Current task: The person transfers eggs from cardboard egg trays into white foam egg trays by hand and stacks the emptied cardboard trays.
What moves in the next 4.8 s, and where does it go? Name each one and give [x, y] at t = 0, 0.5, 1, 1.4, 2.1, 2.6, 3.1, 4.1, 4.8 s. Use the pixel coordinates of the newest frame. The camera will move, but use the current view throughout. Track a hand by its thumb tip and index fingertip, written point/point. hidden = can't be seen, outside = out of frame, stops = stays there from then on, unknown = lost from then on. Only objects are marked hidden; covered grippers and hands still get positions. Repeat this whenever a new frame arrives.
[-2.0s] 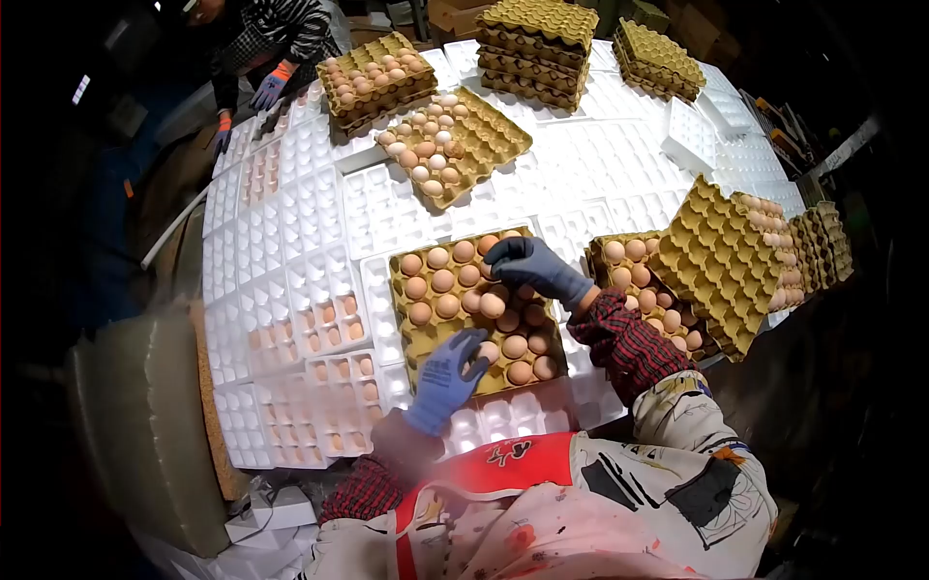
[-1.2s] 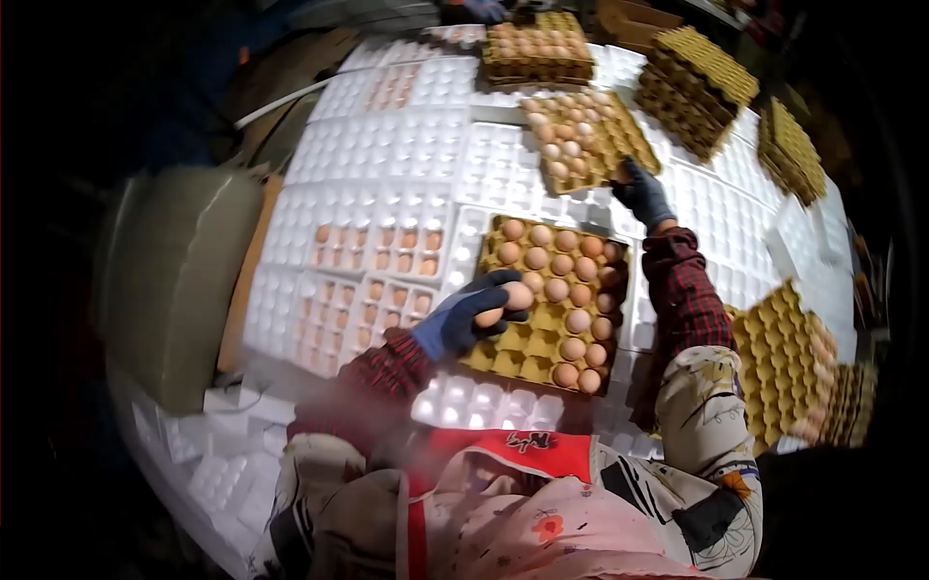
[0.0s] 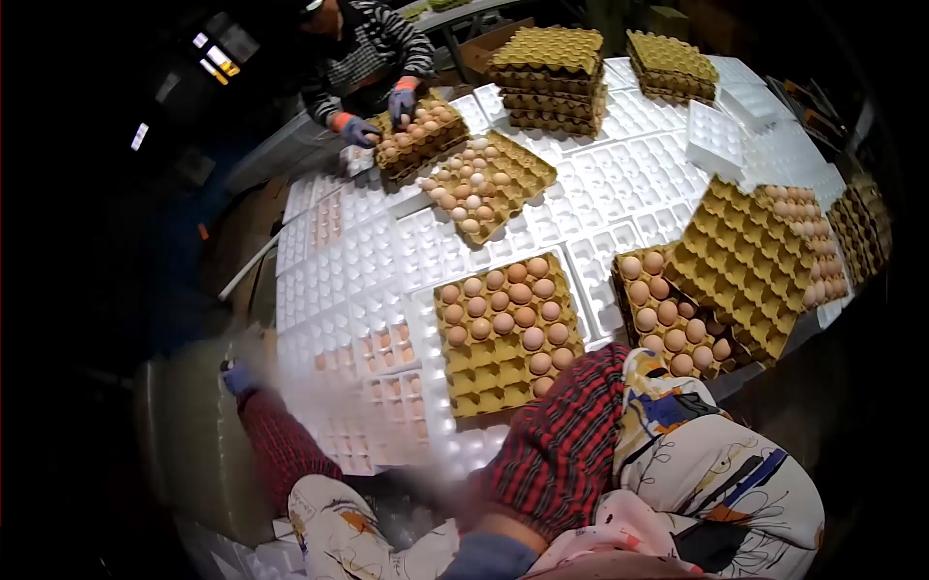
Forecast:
handful of brown eggs: [228, 365] [215, 330] [204, 293] [187, 288] [185, 279] [167, 292] [183, 289] [375, 261] [545, 359]
handful of brown eggs: hidden hidden hidden hidden hidden hidden hidden [558, 392] [577, 349]
left hand: [262, 336]/[255, 323] [262, 289]/[254, 279] [213, 284]/[205, 289] [196, 275]/[186, 282] [173, 278]/[176, 279] [160, 290]/[161, 289] [177, 276]/[183, 272] [362, 252]/[372, 237] [535, 389]/[533, 377]
right hand: outside outside [381, 503]/[361, 485] [397, 543]/[388, 541] [397, 573]/[398, 567] [376, 568]/[391, 565] outside/[426, 572] [451, 428]/[434, 392] [567, 350]/[561, 343]

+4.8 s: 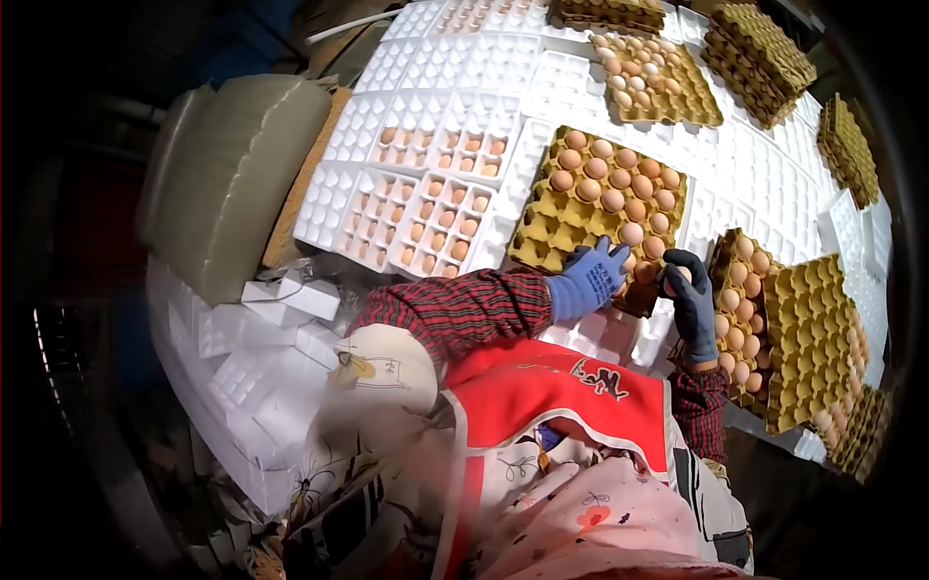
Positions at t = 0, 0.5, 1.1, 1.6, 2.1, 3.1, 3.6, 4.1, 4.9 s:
handful of brown eggs: [624, 264] [521, 265] [316, 240] [306, 227] [331, 216] hidden hidden hidden hidden
handful of brown eggs: [675, 277] [675, 257] [526, 196] [334, 209] [339, 191] hidden hidden hidden hidden
handful of brown eggs: hidden hidden hidden hidden hidden [564, 178] [563, 143] [592, 147] [309, 205]
handful of brown eggs: hidden hidden hidden hidden hidden [624, 172] [638, 173] [625, 155] [322, 178]
left hand: [604, 284]/[608, 272] [511, 275]/[532, 252] [326, 241]/[313, 236] [307, 223]/[302, 211] [323, 197]/[310, 186] [560, 196]/[571, 172] [566, 151]/[576, 126] [596, 170]/[596, 158] [312, 205]/[308, 194]
right hand: [669, 271]/[663, 261] [668, 260]/[670, 232] [513, 206]/[528, 182] [331, 218]/[330, 207] [352, 208]/[343, 188] [627, 171]/[631, 164] [637, 177]/[643, 160] [619, 172]/[621, 167] [326, 189]/[322, 181]

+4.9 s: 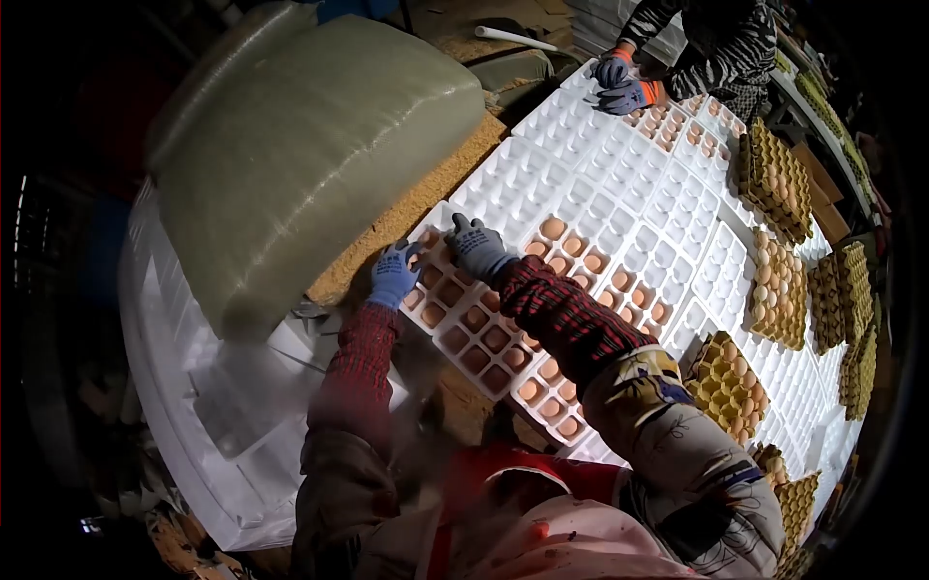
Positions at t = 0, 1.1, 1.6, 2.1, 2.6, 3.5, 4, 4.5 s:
handful of brown eggs: hidden [739, 358] [758, 382] [779, 419] [762, 400] [478, 183] [490, 201] hidden
handful of brown eggs: hidden [731, 442] [740, 454] [749, 436] [748, 434] [515, 212] hidden hidden
handful of brown eggs: hidden hidden hidden hidden hidden hidden [770, 376] [779, 414]
left hand: [418, 262]/[416, 242] [715, 366]/[743, 345] [751, 389]/[753, 375] [775, 418]/[775, 402] [755, 404]/[756, 386] [486, 174]/[487, 168] [547, 226]/[553, 211] [645, 272]/[649, 246]
right hand: [457, 260]/[451, 242] [724, 458]/[730, 441] [730, 465]/[743, 448] [747, 444]/[751, 436] [748, 439]/[756, 430] [517, 226]/[509, 214] [530, 312]/[536, 285] [756, 428]/[770, 414]

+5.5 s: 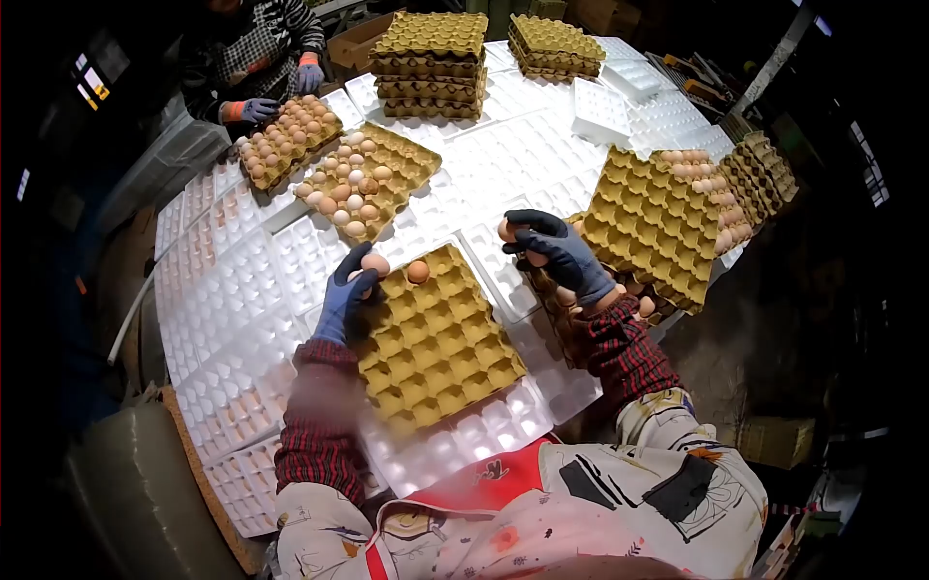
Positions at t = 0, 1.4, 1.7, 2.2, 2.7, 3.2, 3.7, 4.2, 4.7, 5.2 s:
yellow cardboard egg tray: [430, 338] [430, 338] [420, 342] [506, 259] [655, 209] [635, 222] [650, 224] stops
handful of brown eggs: [372, 268] [232, 354] hidden hidden hidden hidden hidden hidden hidden hidden
handful of brown eggs: [520, 241] [268, 323] [283, 323] hidden hidden hidden hidden hidden hidden hidden
handful of brown eggs: hidden hidden hidden hidden hidden [420, 409] [415, 390] [390, 408] [378, 403] [225, 392]
handful of brown eggs: hidden hidden hidden hidden hidden [497, 368] [480, 369] [438, 359] [421, 350] [353, 366]
left hand: [375, 270]/[370, 246] [218, 339]/[228, 338] [258, 330]/[246, 317] [330, 392]/[319, 365] [446, 440]/[436, 420] [451, 444]/[434, 426] [425, 395]/[411, 376] [389, 419]/[381, 390] [388, 419]/[381, 400] [233, 397]/[217, 388]
right hand: [522, 233]/[509, 218] [254, 336]/[248, 312] [343, 340]/[343, 301] [601, 295]/[615, 262] [716, 181]/[703, 162] [690, 173]/[688, 154] [488, 379]/[475, 364] [442, 362]/[441, 360] [431, 368]/[422, 361] [348, 382]/[340, 364]

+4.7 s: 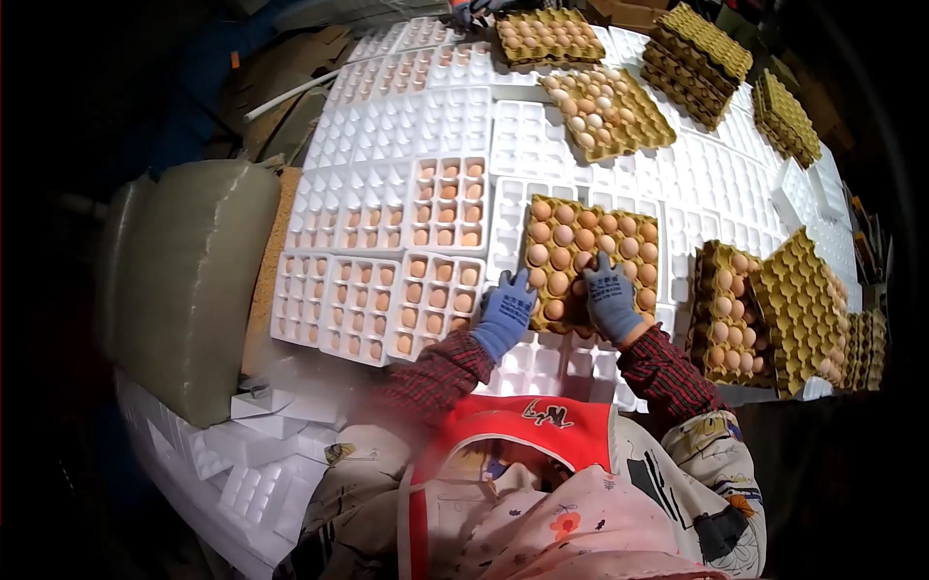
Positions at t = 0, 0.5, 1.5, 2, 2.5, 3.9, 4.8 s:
handful of brown eggs: [523, 290] [369, 196] [373, 179] hidden hidden hidden hidden
handful of brown eggs: [589, 271] [531, 244] [400, 185] hidden hidden hidden hidden
handful of brown eggs: hidden hidden [521, 264] [529, 269] [537, 242] [304, 199] hidden
handful of brown eggs: hidden hidden [539, 277] [553, 291] [571, 276] [328, 185] hidden
left hand: [521, 310]/[527, 290] [375, 204]/[364, 188] [380, 173]/[364, 158] [534, 298]/[542, 274] [544, 266]/[542, 249] [311, 199]/[308, 189] [483, 242]/[487, 228]
right hand: [592, 290]/[589, 279] [527, 252]/[528, 232] [415, 315]/[416, 292] [558, 306]/[563, 285] [563, 290]/[573, 259] [334, 191]/[325, 188] [552, 299]/[556, 279]

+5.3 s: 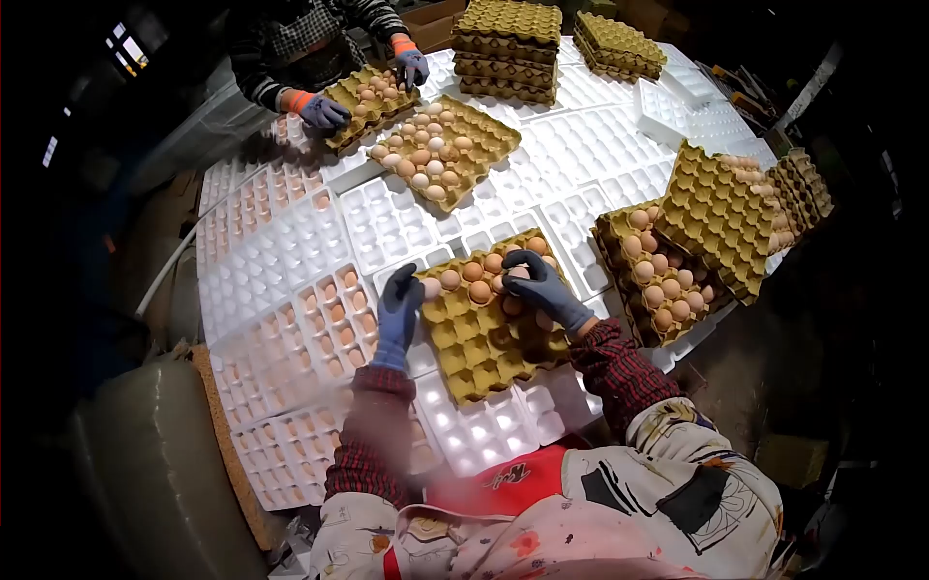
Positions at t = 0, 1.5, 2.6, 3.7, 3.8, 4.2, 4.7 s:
handful of brown eggs: [427, 289] [207, 360] [215, 325] hidden hidden hidden hidden
handful of brown eggs: [517, 275] [414, 323] [224, 312] hidden hidden hidden hidden
white egg: hidden hidden hidden [537, 307] [547, 315] [528, 302] [462, 161]
handful of brown eggs: hidden hidden hidden [596, 312] [587, 311] [576, 313] [598, 344]
left hand: [418, 281]/[414, 269] [216, 352]/[204, 350] [202, 317]/[201, 310] [555, 333]/[543, 312] [555, 318]/[541, 300] [522, 307]/[531, 294] [476, 159]/[463, 151]
right hand: [504, 280]/[505, 269] [418, 337]/[413, 310] [229, 322]/[218, 298] [604, 310]/[598, 300] [580, 308]/[576, 303] [576, 320]/[572, 306] [604, 329]/[581, 324]

